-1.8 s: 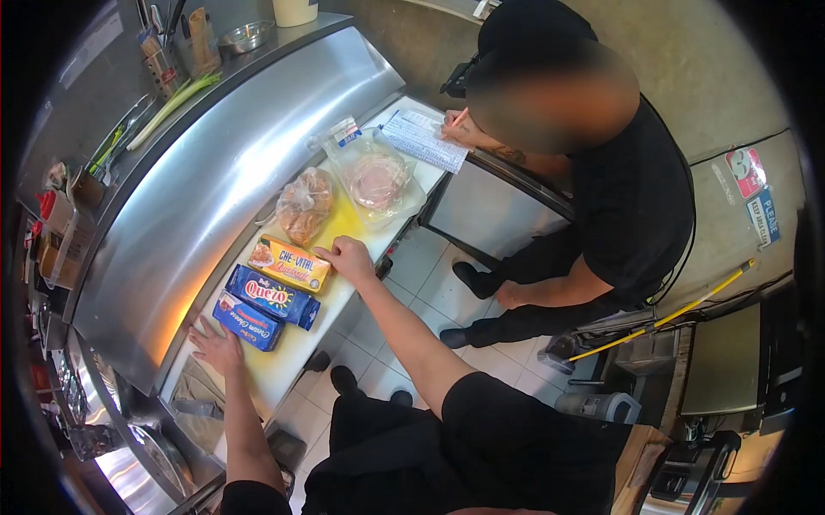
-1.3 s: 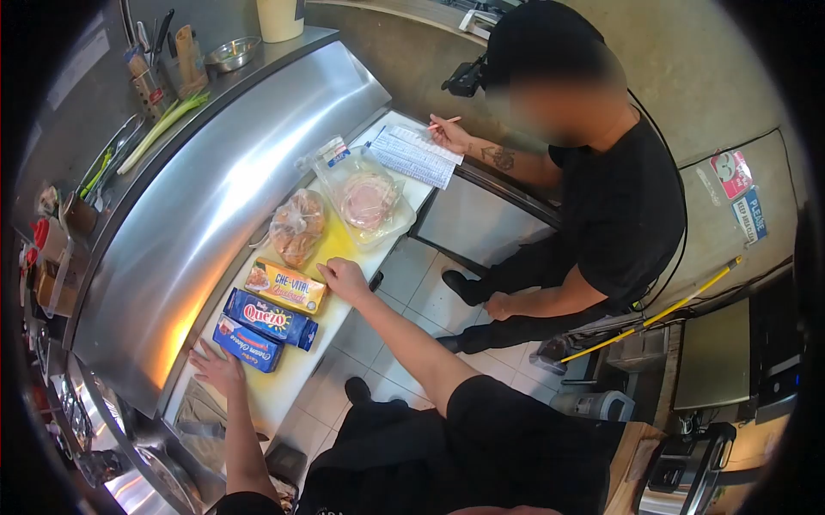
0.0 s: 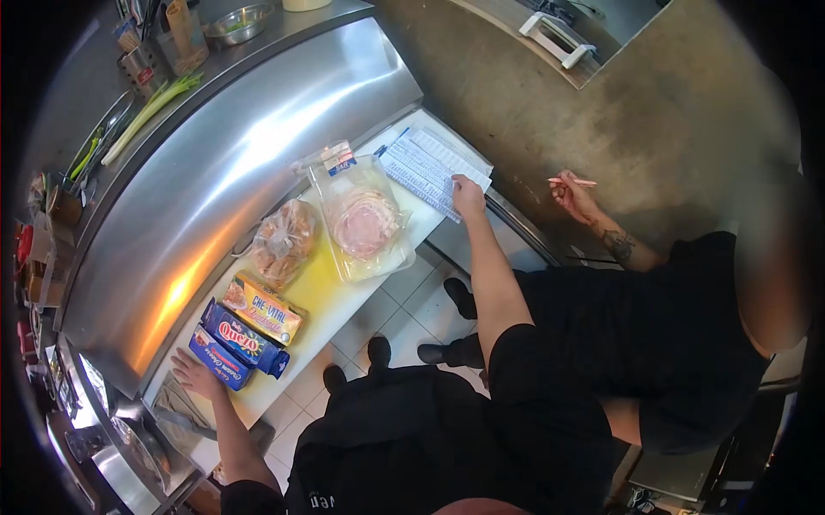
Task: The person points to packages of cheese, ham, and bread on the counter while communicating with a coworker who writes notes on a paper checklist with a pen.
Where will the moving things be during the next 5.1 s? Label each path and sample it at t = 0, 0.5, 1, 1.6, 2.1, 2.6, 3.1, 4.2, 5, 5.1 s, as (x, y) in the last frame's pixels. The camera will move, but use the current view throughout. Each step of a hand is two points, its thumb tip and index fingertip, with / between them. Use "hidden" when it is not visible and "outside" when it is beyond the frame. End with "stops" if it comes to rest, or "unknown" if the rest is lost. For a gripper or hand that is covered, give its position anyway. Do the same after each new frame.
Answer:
right hand: (456, 183)/(454, 177) (498, 15)/(556, 6) (303, 204)/(316, 161) (303, 288)/(315, 256) (327, 299)/(346, 269) (317, 311)/(332, 283) (314, 300)/(322, 292) (309, 288)/(322, 292) stops

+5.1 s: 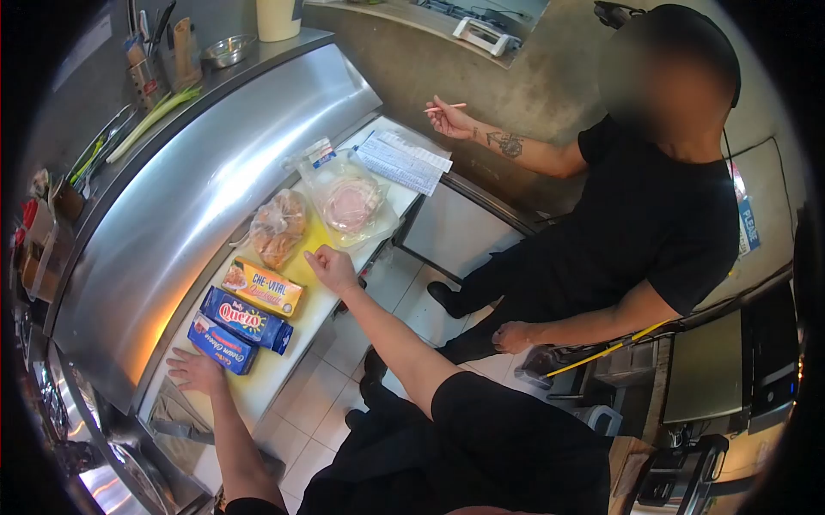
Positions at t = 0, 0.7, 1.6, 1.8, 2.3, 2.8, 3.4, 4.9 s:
right hand: (306, 256)/(319, 263) (457, 240)/(500, 214) (426, 251)/(445, 213) (404, 289)/(415, 247) (407, 348)/(418, 318) (444, 376)/(450, 339) (436, 375)/(438, 337) (494, 260)/(461, 269)

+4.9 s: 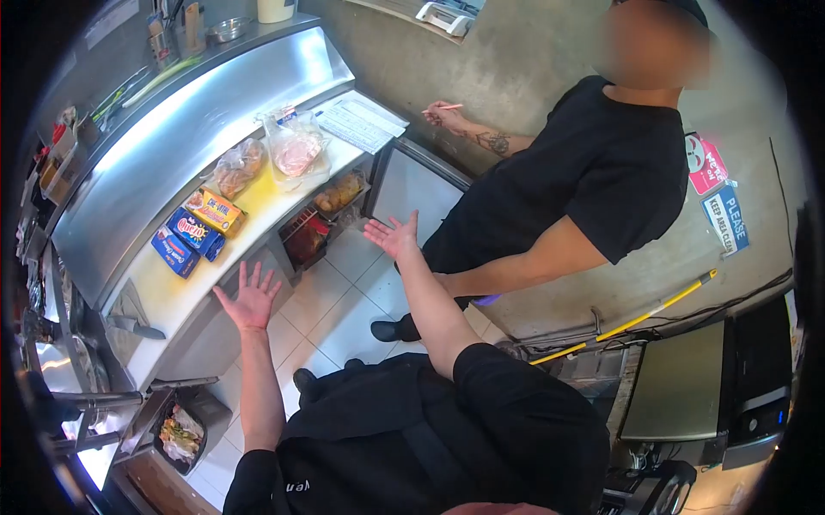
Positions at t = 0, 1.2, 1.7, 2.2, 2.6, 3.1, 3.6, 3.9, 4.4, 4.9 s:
left hand: (213, 286)/(246, 261) (225, 275)/(256, 250) (226, 274)/(255, 249) (187, 317)/(206, 292) (142, 404)/(107, 407) outside (159, 496)/(143, 499) (221, 402)/(191, 392) (191, 292)/(164, 276) (158, 265)/(144, 266)
right hand: (415, 210)/(389, 220) (414, 203)/(396, 214) (419, 211)/(396, 215) (423, 215)/(397, 220) (403, 208)/(379, 212) (381, 203)/(352, 209) (385, 204)/(353, 207) (384, 202)/(349, 204) (340, 213)/(335, 215) (270, 203)/(273, 207)

